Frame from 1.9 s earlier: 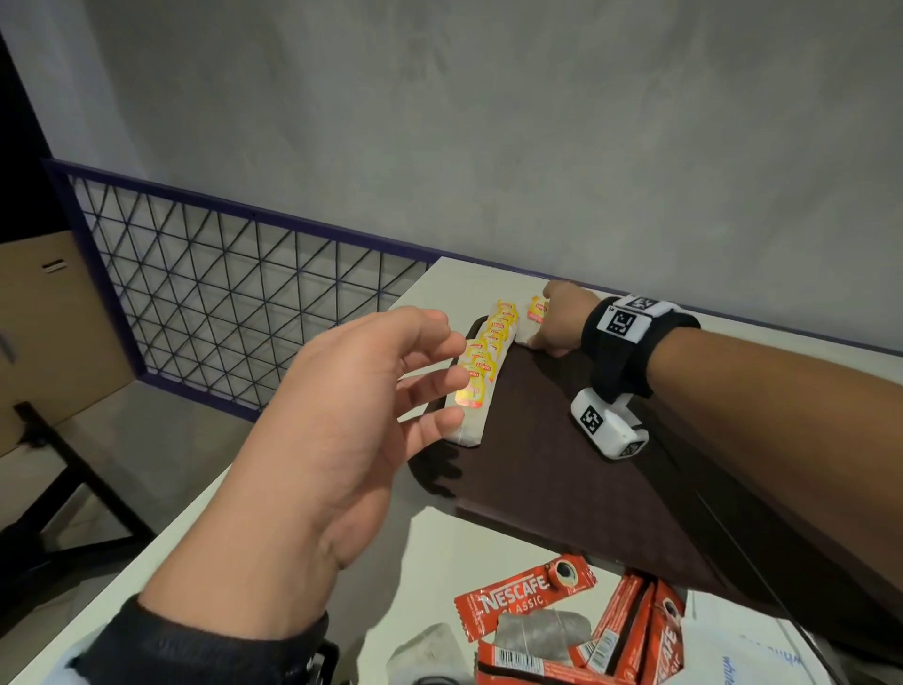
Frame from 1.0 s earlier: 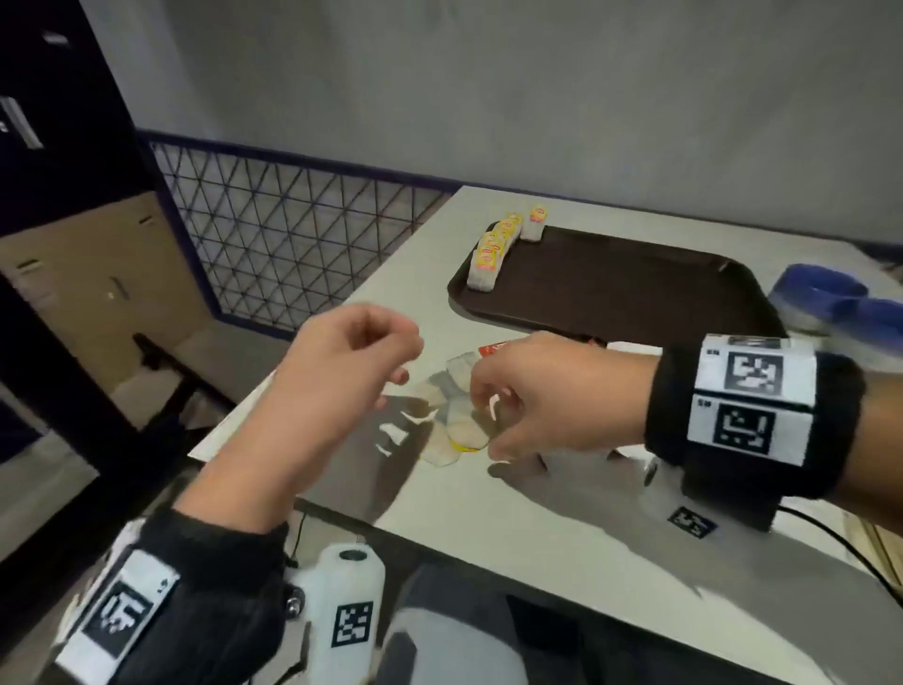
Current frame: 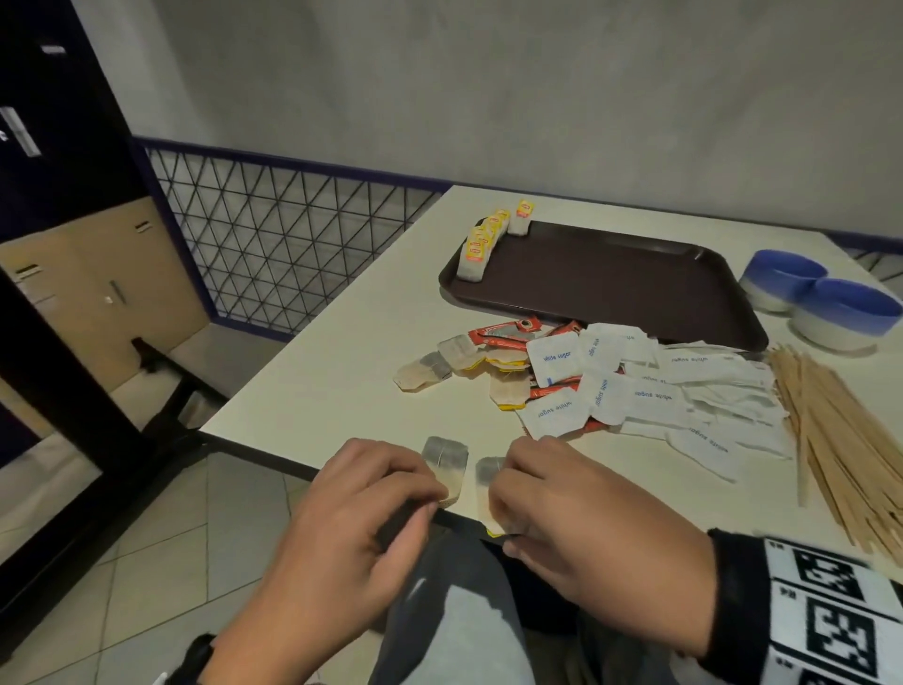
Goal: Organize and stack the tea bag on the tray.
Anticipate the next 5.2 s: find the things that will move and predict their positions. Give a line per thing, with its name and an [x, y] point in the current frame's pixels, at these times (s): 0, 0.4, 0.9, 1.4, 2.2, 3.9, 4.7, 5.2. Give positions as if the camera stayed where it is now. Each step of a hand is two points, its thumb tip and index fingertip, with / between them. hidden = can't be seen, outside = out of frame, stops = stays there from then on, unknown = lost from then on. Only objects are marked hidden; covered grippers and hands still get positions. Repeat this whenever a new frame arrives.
tea bag with yellow tag: [444, 469] [464, 439] [486, 441] [495, 419] [520, 438] hidden hidden [515, 222]
tea bag with yellow tag: [491, 494] [520, 466] [510, 440] [508, 422] [524, 440] hidden hidden [514, 225]
left hand: [430, 507]/[444, 498] [453, 413]/[448, 376] [493, 407]/[474, 358] [468, 396]/[479, 362] [496, 422]/[509, 413] unknown
right hand: [497, 539]/[499, 518] [521, 453]/[517, 459] [501, 426]/[494, 387] [507, 412]/[527, 405] [511, 420]/[518, 407] unknown

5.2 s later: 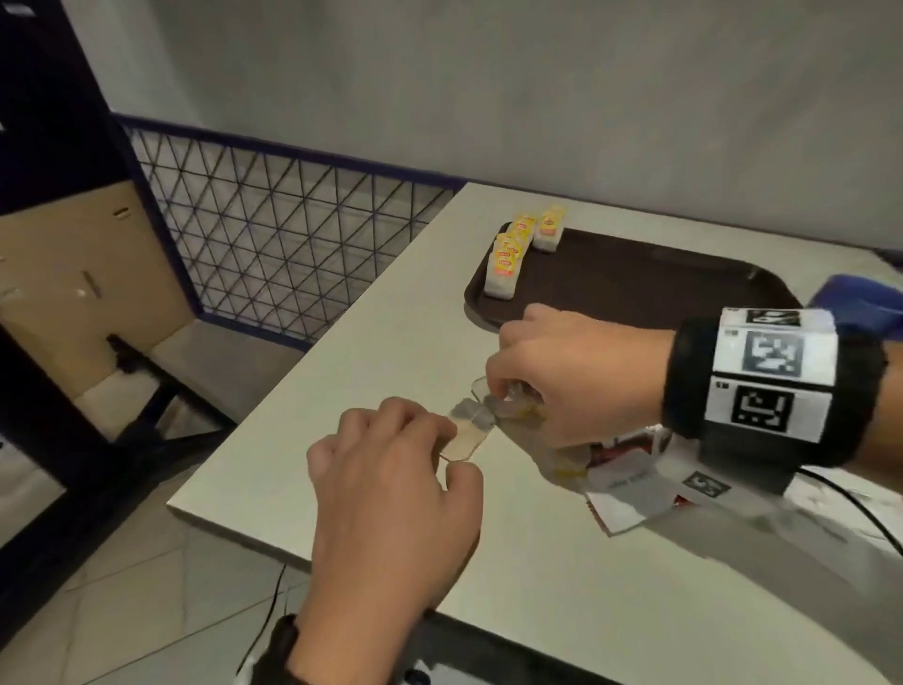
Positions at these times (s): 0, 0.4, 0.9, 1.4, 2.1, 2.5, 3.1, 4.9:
tea bag with yellow tag: [466, 429] [468, 430] [512, 466] [557, 484] [573, 512] [568, 463] [577, 449] hidden
tea bag with yellow tag: [491, 393] [496, 383] [574, 508] [585, 490] [580, 513] [572, 462] [580, 446] hidden
left hand: [462, 460]/[465, 431] [467, 447]/[464, 438] [492, 447]/[516, 466] [591, 504]/[578, 440] [582, 506]/[541, 393] [539, 503]/[553, 434] [568, 507]/[580, 448] unknown
right hand: [523, 426]/[499, 404] [506, 356]/[504, 359] [579, 513]/[541, 462] [597, 479]/[599, 441] [577, 491]/[570, 473] [606, 454]/[607, 447] [616, 441]/[605, 424] unknown

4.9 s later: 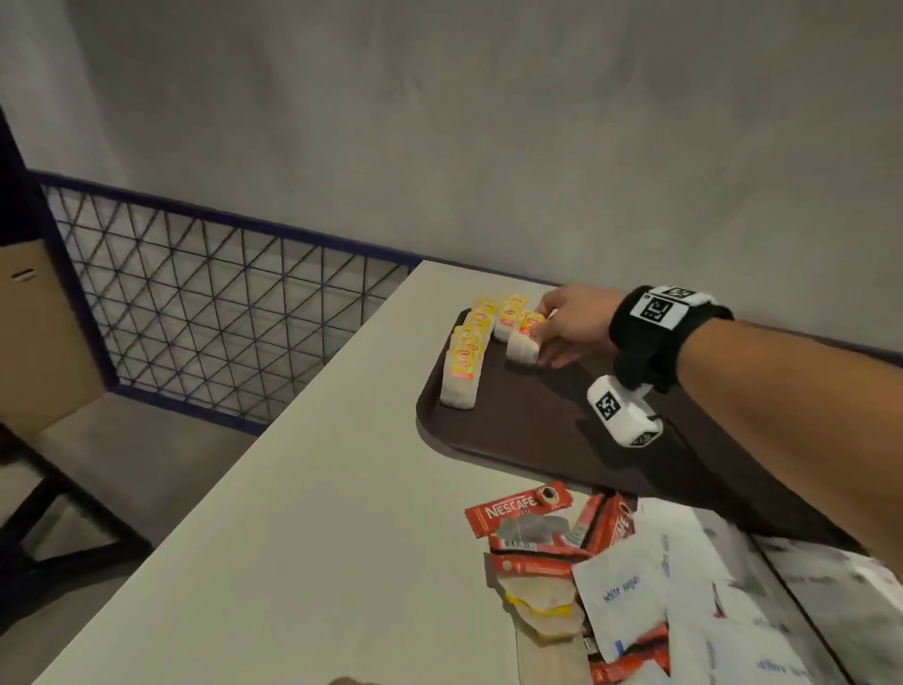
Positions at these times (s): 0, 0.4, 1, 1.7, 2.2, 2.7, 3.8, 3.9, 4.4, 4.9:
tea bag with yellow tag: [540, 596] [540, 596] [540, 596] [540, 596] [540, 596] [525, 572] outside [571, 680] outside outside
tea bag with yellow tag: [549, 620] [549, 620] [549, 620] [549, 620] [549, 620] [516, 556] [498, 596] [506, 600] [518, 616] [518, 597]

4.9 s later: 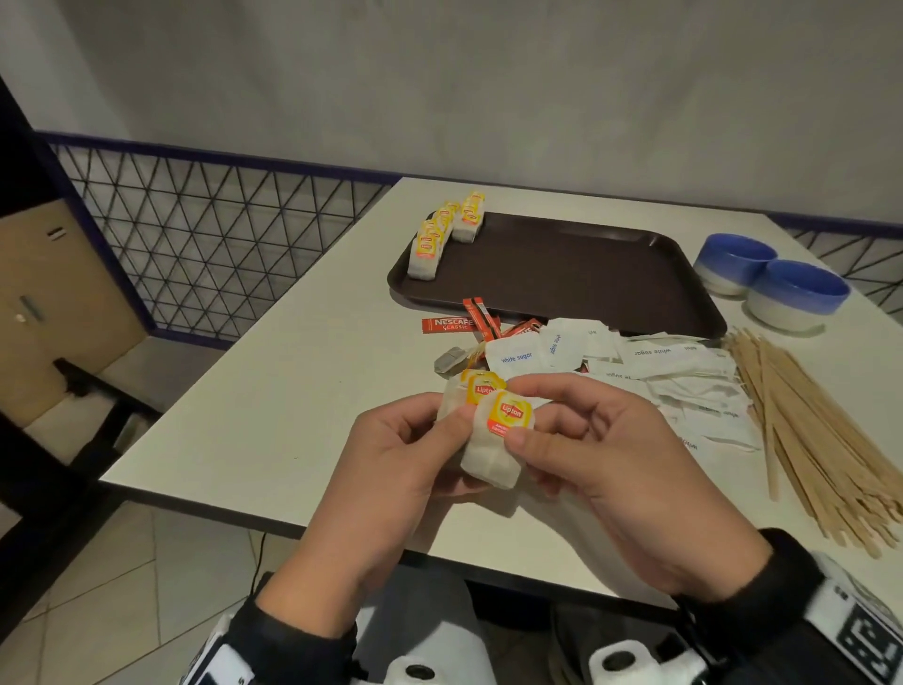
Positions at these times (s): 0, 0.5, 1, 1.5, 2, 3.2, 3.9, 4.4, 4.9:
tea bag with yellow tag: [497, 438] [489, 422] [503, 411] [523, 234] hidden hidden hidden hidden [444, 225]
tea bag with yellow tag: [470, 401] [464, 411] [462, 395] [412, 398] hidden hidden hidden hidden [404, 426]
left hand: [468, 417]/[494, 415] [450, 411]/[492, 421] [439, 404]/[476, 406] [382, 368]/[395, 367] unknown
right hand: [509, 445]/[503, 397] [495, 421]/[484, 400] [505, 415]/[509, 409] [519, 238]/[518, 219] unknown

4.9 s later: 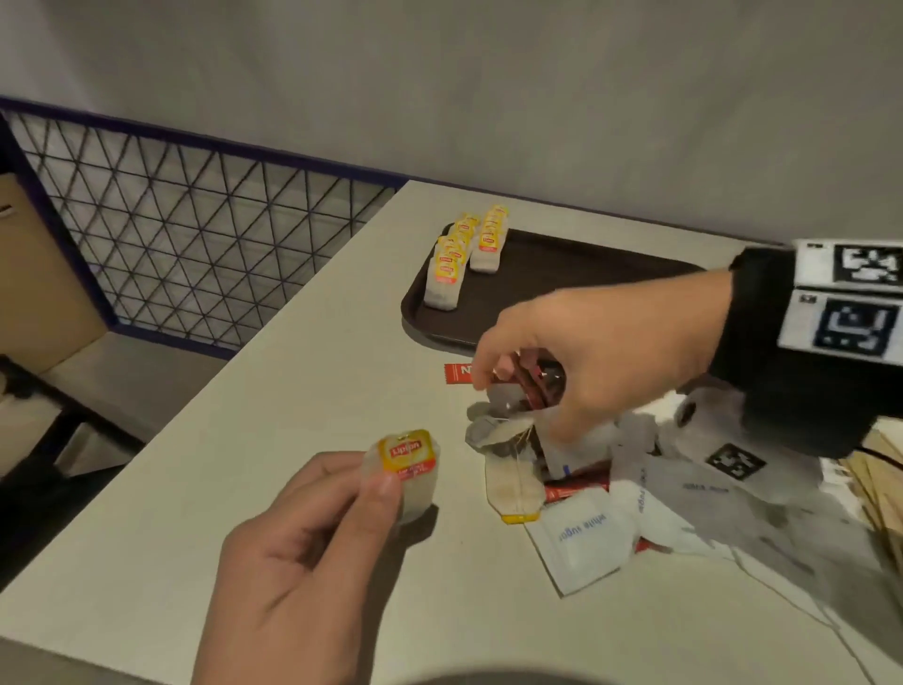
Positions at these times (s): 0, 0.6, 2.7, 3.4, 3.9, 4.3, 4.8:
tea bag with yellow tag: [404, 473] [449, 486] hidden hidden [483, 259] stops
tea bag with yellow tag: [501, 431] [577, 652] hidden hidden [481, 263] stops
tea bag with yellow tag: [514, 486] [514, 486] [514, 486] [514, 486] [514, 486] [506, 491] [463, 507]
left hand: [437, 498]/[424, 490] [437, 477]/[485, 509] unknown
right hand: [535, 436]/[482, 393] [604, 630]/[584, 613] unknown

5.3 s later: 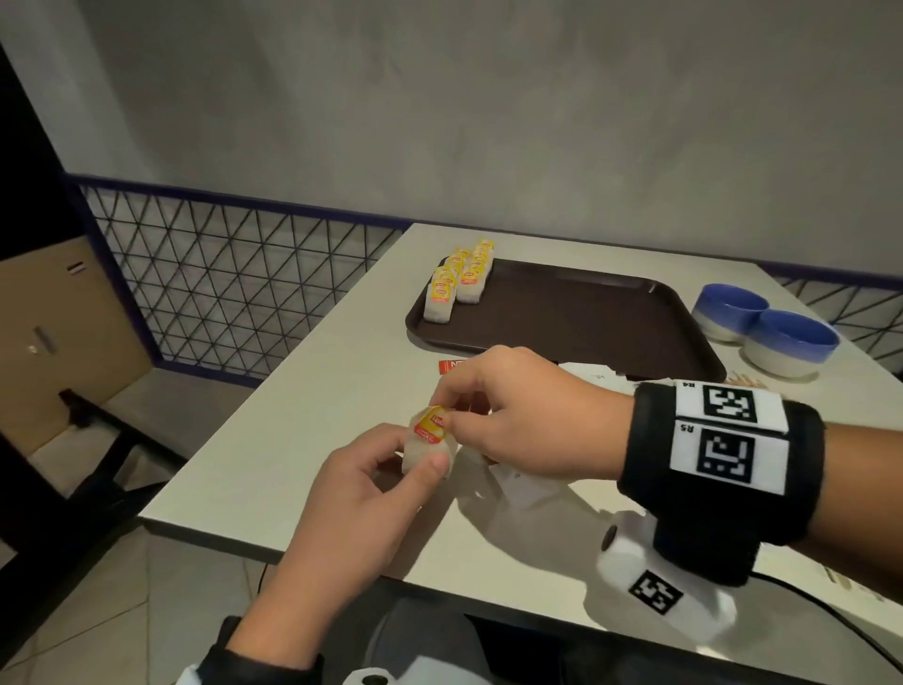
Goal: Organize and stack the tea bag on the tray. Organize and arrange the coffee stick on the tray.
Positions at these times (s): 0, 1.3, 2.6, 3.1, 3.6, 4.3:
tea bag with yellow tag: [427, 441] hidden hidden hidden [463, 295] [463, 295]

